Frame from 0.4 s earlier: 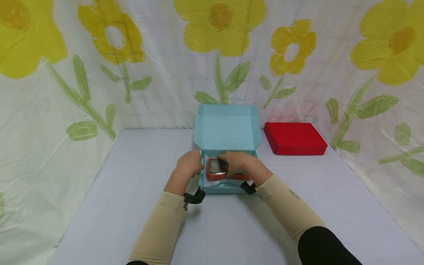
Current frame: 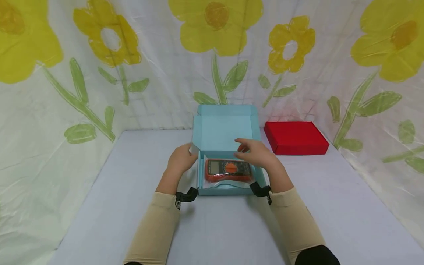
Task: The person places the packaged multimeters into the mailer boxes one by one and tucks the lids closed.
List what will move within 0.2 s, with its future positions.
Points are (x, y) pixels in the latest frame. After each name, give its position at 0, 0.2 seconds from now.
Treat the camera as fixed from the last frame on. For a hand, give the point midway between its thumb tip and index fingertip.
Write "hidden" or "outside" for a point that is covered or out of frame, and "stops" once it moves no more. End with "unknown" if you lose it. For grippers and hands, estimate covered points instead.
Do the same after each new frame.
left hand: (192, 150) (186, 137)
right hand: (232, 148) (252, 134)

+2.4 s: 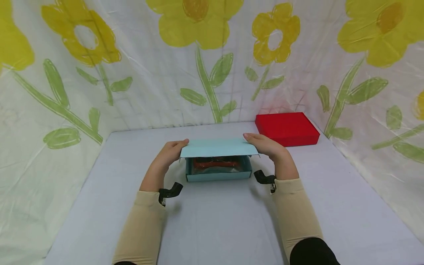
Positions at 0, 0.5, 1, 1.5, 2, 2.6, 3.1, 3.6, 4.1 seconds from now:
left hand: (186, 143) (186, 151) (186, 157) (187, 149) (186, 161) (187, 159) (186, 158) (186, 160) (190, 159)
right hand: (242, 137) (242, 146) (242, 150) (240, 147) (243, 153) (243, 155) (243, 155) (242, 160) (238, 156)

